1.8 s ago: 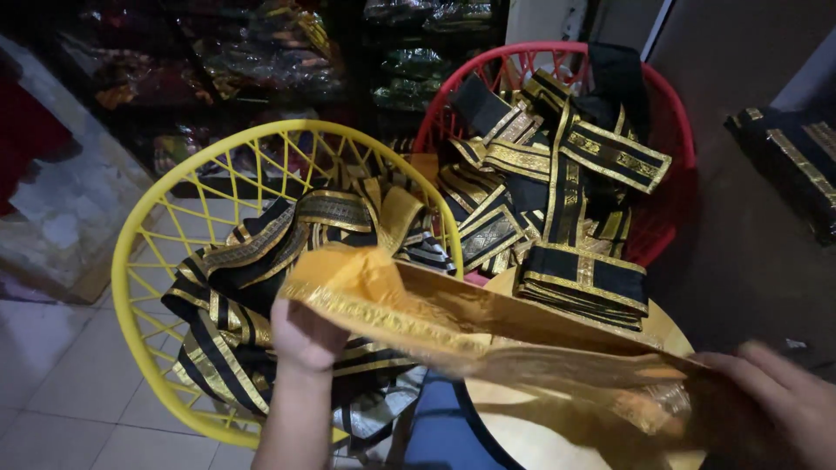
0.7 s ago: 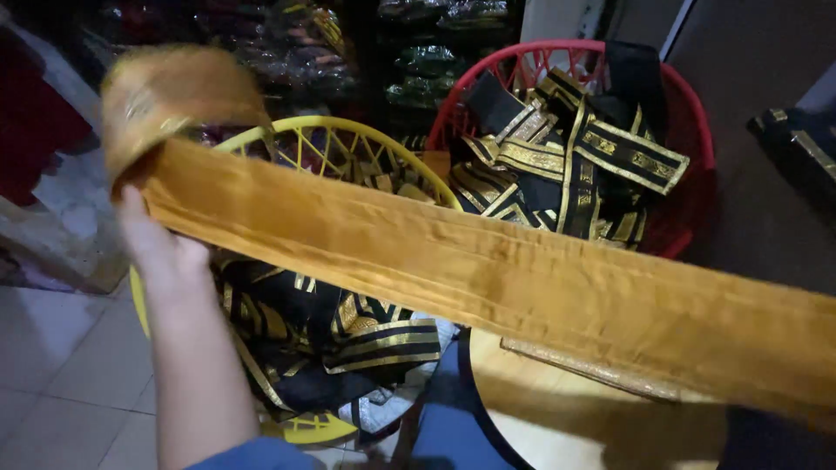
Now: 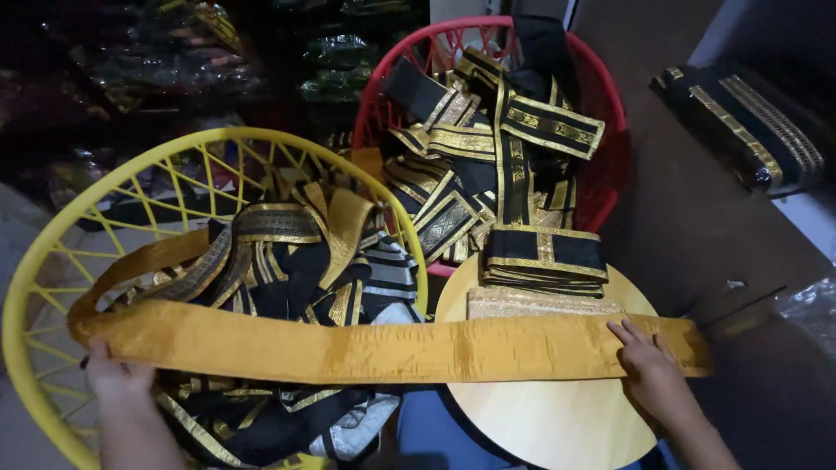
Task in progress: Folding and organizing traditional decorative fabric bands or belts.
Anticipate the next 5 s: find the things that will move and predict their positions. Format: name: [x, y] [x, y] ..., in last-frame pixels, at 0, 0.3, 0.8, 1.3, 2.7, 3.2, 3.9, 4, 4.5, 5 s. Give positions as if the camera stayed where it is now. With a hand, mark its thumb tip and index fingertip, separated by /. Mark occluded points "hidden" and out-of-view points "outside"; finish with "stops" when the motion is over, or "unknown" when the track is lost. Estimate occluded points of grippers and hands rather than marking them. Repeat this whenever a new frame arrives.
orange band with gold patterned trim: [333, 352] [323, 362] [416, 329] [452, 321] [495, 345] [489, 346] [536, 347] [578, 349] [585, 363] [537, 372]
left hand: [89, 335]/[104, 311] [101, 318]/[113, 296] [383, 360]/[390, 333] [320, 396]/[342, 358] [321, 359]/[328, 371] [315, 352]/[299, 344] [386, 327]/[371, 305] [477, 340]/[468, 304] [578, 407]/[577, 360] [502, 369]/[499, 336]
right hand: [628, 370]/[630, 366] [590, 368]/[596, 319] [424, 355]/[408, 345] [468, 327]/[456, 312] [696, 335]/[697, 340] [709, 344]/[715, 350] [717, 355]/[712, 355] [719, 352]/[712, 353] [762, 372]/[754, 368] [570, 377]/[572, 359]

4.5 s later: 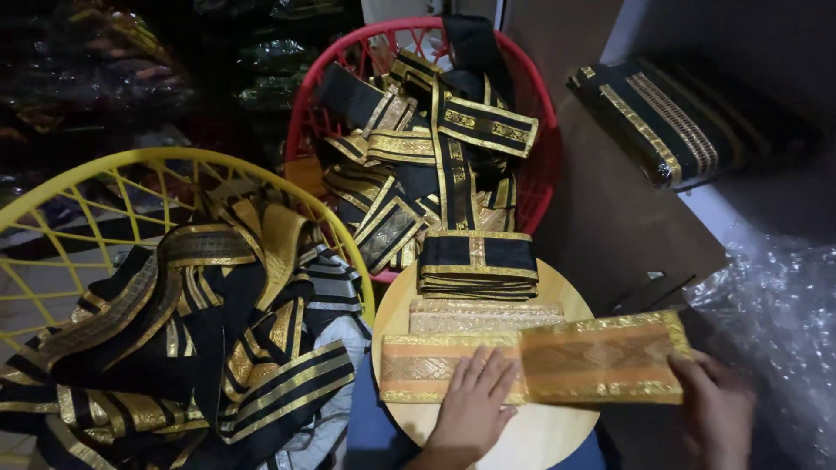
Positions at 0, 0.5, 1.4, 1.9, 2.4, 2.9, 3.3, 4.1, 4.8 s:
orange band with gold patterned trim: [525, 364] [475, 379] [478, 381] [484, 413] [477, 408] [483, 401] [484, 402] [536, 420] [502, 341]
left hand: [517, 410]/[514, 363] [444, 378]/[441, 344] [438, 421]/[446, 378] [411, 418]/[424, 397] [491, 460]/[475, 366] [476, 449]/[472, 375] [452, 425]/[424, 373] [473, 445]/[478, 401] [424, 338]/[425, 328]
right hand: [683, 359]/[677, 356] [502, 384]/[504, 365] [519, 420]/[517, 361] [562, 415]/[560, 383] [483, 435]/[491, 367] [485, 443]/[485, 375] [539, 416]/[548, 379] [565, 347]/[568, 313] [556, 326]/[558, 302]

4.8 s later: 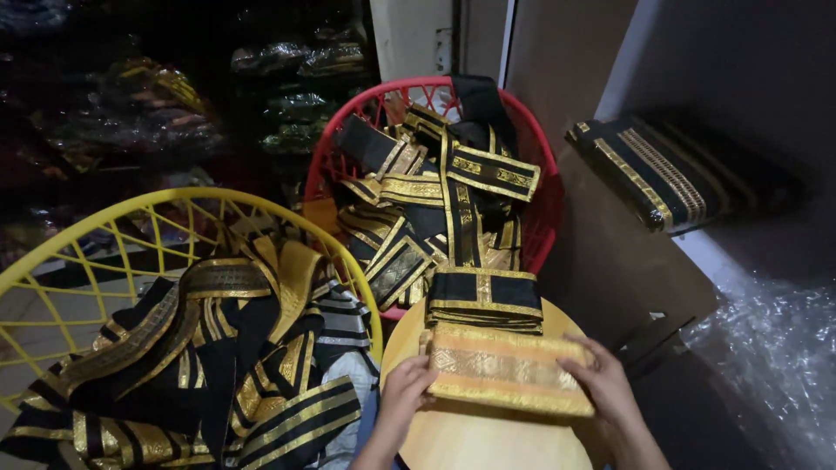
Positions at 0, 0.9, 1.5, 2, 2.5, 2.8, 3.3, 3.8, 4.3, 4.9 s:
orange band with gold patterned trim: [507, 371] [489, 362] [424, 364] stops
left hand: [432, 369]/[433, 359] [469, 370]/[457, 332] [484, 385]/[460, 340] [477, 391]/[450, 350] [441, 390]/[411, 350] [367, 406]/[324, 373] [232, 460]/[169, 456] [193, 460]/[135, 451] [241, 438]/[198, 409] [226, 447]/[199, 426]
right hand: [561, 361]/[563, 338] [513, 366]/[519, 339] [513, 378]/[518, 341] [507, 375]/[494, 358] [466, 375]/[463, 345] [371, 410]/[361, 367] [283, 448]/[247, 415] [251, 426]/[199, 406] [263, 398]/[230, 382] outside/[228, 417]

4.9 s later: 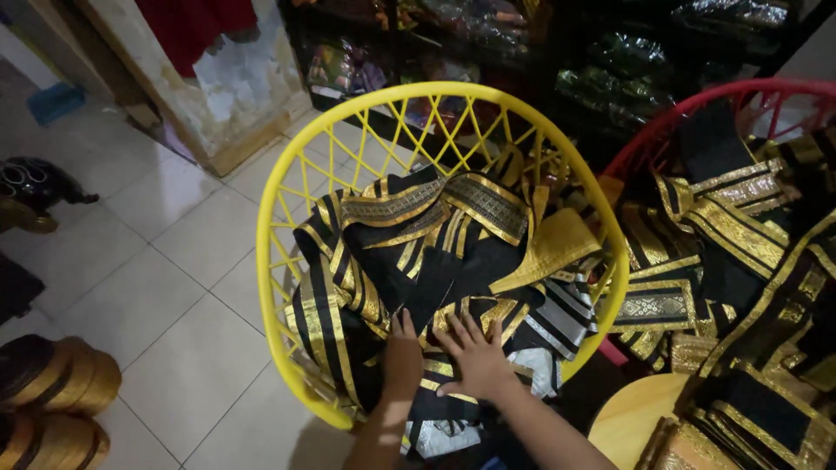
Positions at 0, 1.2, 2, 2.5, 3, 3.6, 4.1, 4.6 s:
black band with three gold stripes: [441, 369] [454, 297] [542, 326] [530, 348] [557, 339] [554, 404] [578, 464] [572, 433]
left hand: [412, 340]/[403, 309] [381, 316]/[406, 305] [466, 364]/[512, 377] [416, 316]/[433, 306] [348, 196]/[366, 178] [372, 194]/[369, 182] [507, 273]/[450, 226] outside
right hand: [437, 392]/[438, 328] [524, 319]/[516, 266] [666, 347]/[663, 285] unknown

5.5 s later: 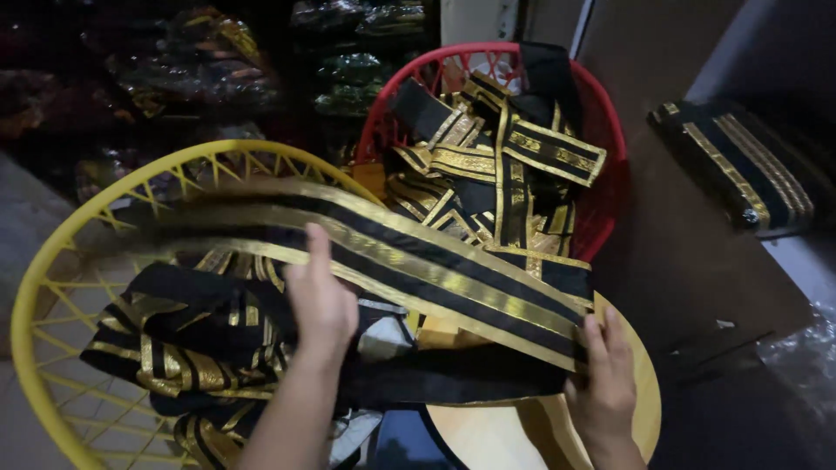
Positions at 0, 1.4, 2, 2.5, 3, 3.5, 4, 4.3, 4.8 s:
black band with three gold stripes: [425, 274] [400, 353] [385, 365] [442, 336] [455, 350] [479, 350] [473, 351] [524, 354] [528, 360]
left hand: [315, 252]/[331, 268] [248, 330]/[246, 345] [241, 332]/[240, 340] [233, 321]/[234, 320] [282, 328]/[259, 329] [275, 332]/[271, 327] [272, 317]/[259, 309] [447, 341]/[456, 305] [509, 382]/[488, 328]

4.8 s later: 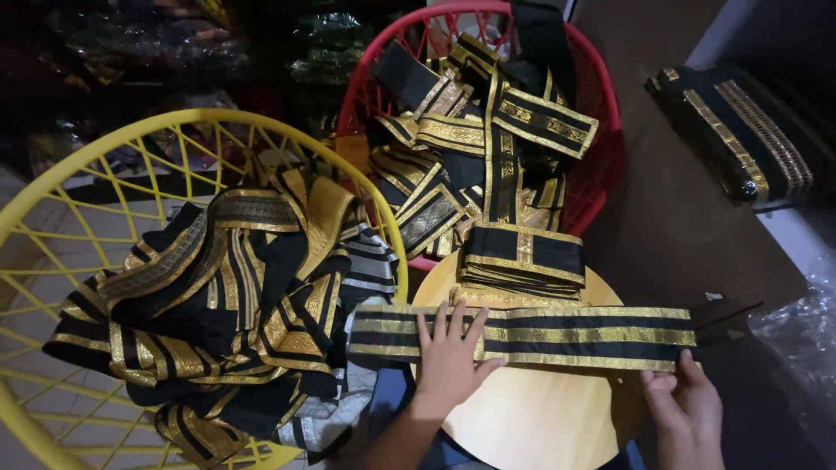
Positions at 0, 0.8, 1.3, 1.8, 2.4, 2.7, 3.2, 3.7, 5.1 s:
black band with three gold stripes: [522, 336] [506, 330] [429, 329] [420, 345] [501, 388] [517, 399] [523, 419] [533, 418] [522, 417]
left hand: [505, 361]/[483, 307] [478, 365]/[473, 330] [462, 355]/[467, 338] [409, 353]/[390, 337] [452, 377]/[432, 341] [502, 438]/[508, 370] [456, 456]/[492, 415] [468, 400]/[457, 368] [459, 423]/[436, 370]
right hand: [685, 351]/[675, 339] [672, 293]/[700, 255] [383, 321]/[351, 297] [437, 339]/[425, 310] [491, 426]/[495, 364] [517, 441]/[517, 379] outside/[552, 426] [594, 416]/[590, 392] [586, 432]/[620, 411]

